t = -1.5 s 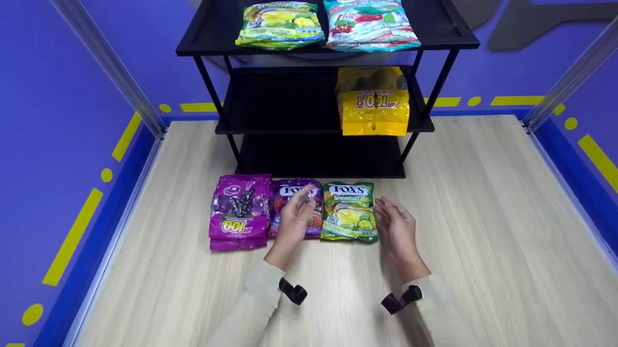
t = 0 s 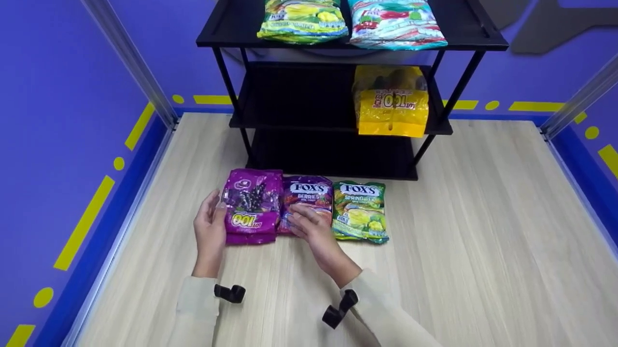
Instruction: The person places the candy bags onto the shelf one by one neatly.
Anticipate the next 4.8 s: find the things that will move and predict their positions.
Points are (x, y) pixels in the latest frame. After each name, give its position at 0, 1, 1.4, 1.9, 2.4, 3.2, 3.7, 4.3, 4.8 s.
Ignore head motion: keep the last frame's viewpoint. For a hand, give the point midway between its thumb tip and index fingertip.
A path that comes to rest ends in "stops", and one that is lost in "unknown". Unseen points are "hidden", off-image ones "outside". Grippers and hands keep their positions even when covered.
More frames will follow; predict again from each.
magenta Lot 100 gummy bag: (252, 205) (252, 205) (253, 205) (252, 203) (255, 198) (277, 185) (292, 170) (303, 153) (310, 141)
left hand: (224, 200) (234, 208) (233, 206) (231, 203) (232, 200) (252, 192) (263, 180) (271, 175) (287, 173)
right hand: (297, 215) (281, 221) (282, 221) (286, 221) (291, 214) (308, 203) (317, 189) (329, 169) (335, 157)

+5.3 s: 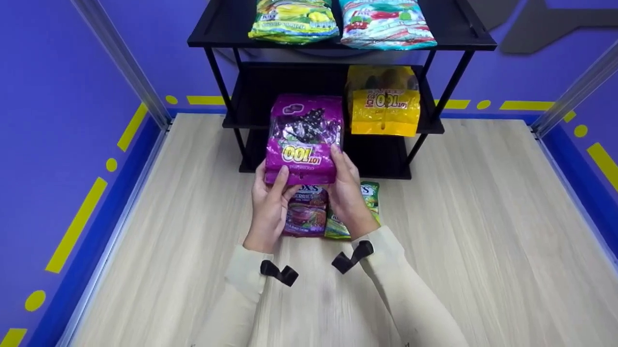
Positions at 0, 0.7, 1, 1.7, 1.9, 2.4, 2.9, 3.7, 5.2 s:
magenta Lot 100 gummy bag: (304, 138) (305, 130) (304, 124) (305, 111) (305, 109) (305, 108) (308, 105) (305, 98) (305, 93)
left hand: (284, 166) (284, 155) (284, 149) (287, 135) (287, 132) (278, 138) (290, 141) (301, 134) (304, 148)
right hand: (332, 149) (338, 159) (343, 165) (334, 163) (335, 157) (333, 147) (333, 141) (346, 156) (389, 199)

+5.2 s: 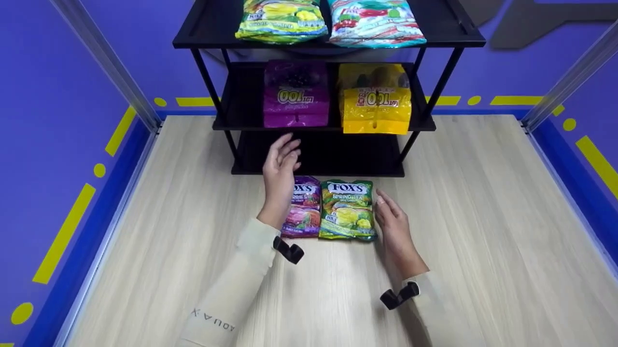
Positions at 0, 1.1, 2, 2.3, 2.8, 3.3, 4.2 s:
green Fox's candy bag: (347, 209) (347, 209) (349, 207) (354, 198) (357, 191) (354, 182) (358, 178)
left hand: (296, 148) (327, 198) (331, 203) (332, 202) (344, 202) (338, 193) (345, 187)

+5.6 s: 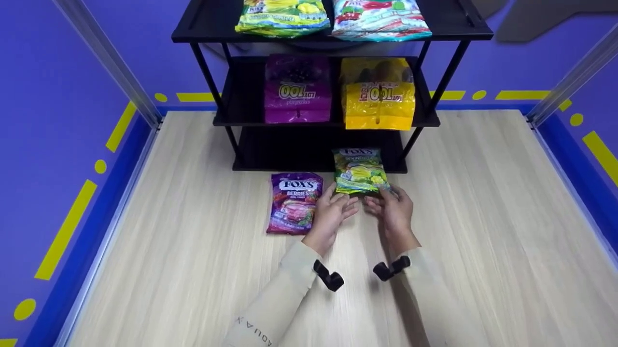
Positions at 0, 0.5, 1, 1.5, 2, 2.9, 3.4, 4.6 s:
green Fox's candy bag: (360, 172) (359, 171) (359, 167) (359, 160) (359, 156) stops
left hand: (343, 193) (343, 194) (343, 191) (344, 184) (344, 182) (342, 179) (335, 180) (282, 194)
right hand: (386, 190) (389, 201) (386, 199) (385, 191) (385, 187) (388, 183) (379, 190) (339, 201)

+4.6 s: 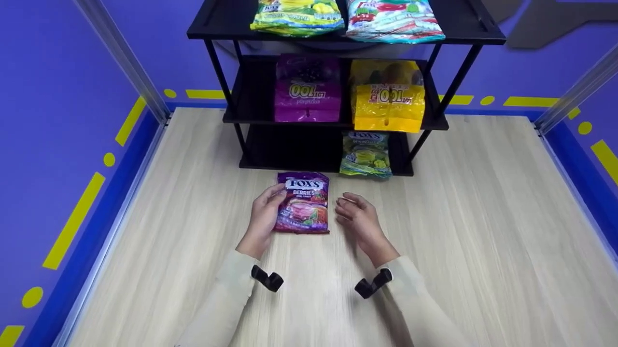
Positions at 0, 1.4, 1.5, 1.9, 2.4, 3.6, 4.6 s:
purple Fox's berries candy bag: (302, 202) (304, 200) (303, 198) (304, 188) (307, 178) stops
left hand: (288, 192) (288, 202) (288, 200) (288, 191) (291, 189) (293, 201) (294, 207)
right hand: (345, 201) (334, 204) (334, 204) (324, 202) (326, 193) (328, 186) (340, 209)

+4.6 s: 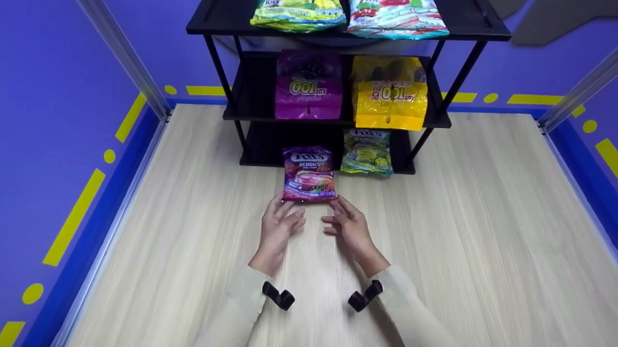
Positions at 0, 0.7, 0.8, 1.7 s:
purple Fox's berries candy bag: (309, 173) (307, 167) (307, 165) (305, 154)
left hand: (294, 205) (291, 198) (290, 196) (289, 182)
right hand: (341, 207) (337, 199) (337, 197) (333, 184)

